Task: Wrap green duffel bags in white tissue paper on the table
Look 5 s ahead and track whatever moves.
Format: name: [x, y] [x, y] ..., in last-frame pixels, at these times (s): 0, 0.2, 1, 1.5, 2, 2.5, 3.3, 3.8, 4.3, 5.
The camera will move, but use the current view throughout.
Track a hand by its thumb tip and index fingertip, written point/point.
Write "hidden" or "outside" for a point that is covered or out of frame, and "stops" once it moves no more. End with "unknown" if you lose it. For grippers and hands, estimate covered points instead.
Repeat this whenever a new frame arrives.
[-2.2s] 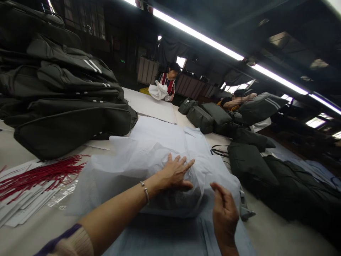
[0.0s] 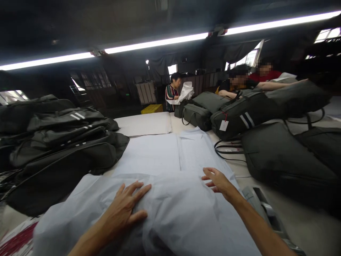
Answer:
white tissue paper sheet around a duffel bag: [152, 217] [149, 214] [148, 212] [146, 214] [145, 216] [142, 218] [133, 213] [126, 211] [132, 209] [113, 204]
left hand: [146, 212]/[150, 187] [146, 211]/[150, 187] [155, 225]/[155, 185] [155, 224]/[158, 184] [155, 224]/[157, 179] [135, 217]/[137, 187] [144, 205]/[144, 179] [144, 174]/[149, 172] [134, 192]/[136, 192] [87, 189]/[89, 185]
right hand: [203, 171]/[203, 174] [206, 175]/[201, 177] [204, 178]/[200, 180] [202, 179]/[198, 186] [200, 180]/[200, 182] [197, 181]/[197, 181] [177, 172]/[180, 164] [152, 181]/[159, 180] [148, 179]/[156, 178] unknown

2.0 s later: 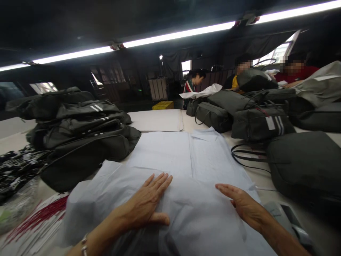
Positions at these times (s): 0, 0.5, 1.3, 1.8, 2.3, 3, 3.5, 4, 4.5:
white tissue paper sheet around a duffel bag: [160, 213] [157, 215] [149, 208] [142, 205] [149, 204] [129, 195] [128, 192] [132, 197] [137, 202]
left hand: [172, 225]/[173, 177] [150, 212]/[152, 182] [160, 203]/[158, 176] [161, 172]/[165, 169] [152, 188]/[152, 188] [107, 177]/[108, 174] [103, 161]/[99, 164] [89, 162]/[91, 158] [172, 231]/[175, 190]
right hand: [220, 186]/[218, 187] [216, 186]/[215, 186] [195, 173]/[197, 166] [169, 179]/[175, 179] [165, 177]/[173, 176] unknown

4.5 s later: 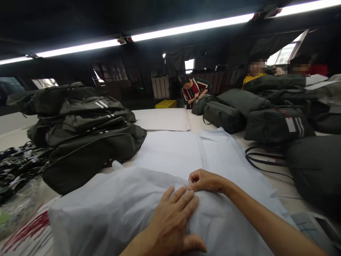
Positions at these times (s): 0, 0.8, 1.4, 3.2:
white tissue paper sheet around a duffel bag: [155, 213] [175, 214] [190, 221] [165, 210]
left hand: [205, 255]/[200, 200] [194, 230]/[199, 200] [185, 218]/[195, 198] [207, 254]/[202, 203]
right hand: [188, 192]/[192, 190] outside/[340, 214] outside [217, 190]/[220, 190]

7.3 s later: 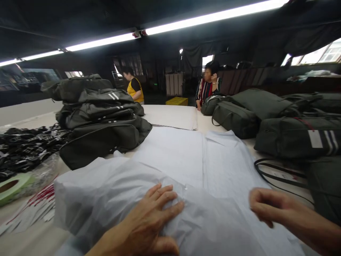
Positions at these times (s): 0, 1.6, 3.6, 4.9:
white tissue paper sheet around a duffel bag: [149, 210] [170, 213] [99, 180] [90, 184]
left hand: outside/[185, 206] [167, 232]/[176, 194] [116, 167]/[117, 166] [111, 168]/[115, 169]
right hand: [241, 202]/[251, 211] outside unknown

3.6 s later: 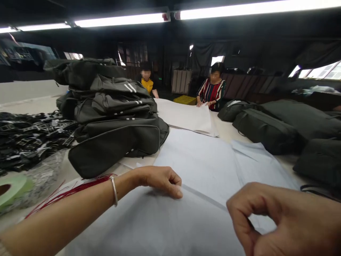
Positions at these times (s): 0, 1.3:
white tissue paper sheet around a duffel bag: [157, 224] [133, 221]
left hand: [183, 205]/[172, 196] [162, 197]/[160, 194]

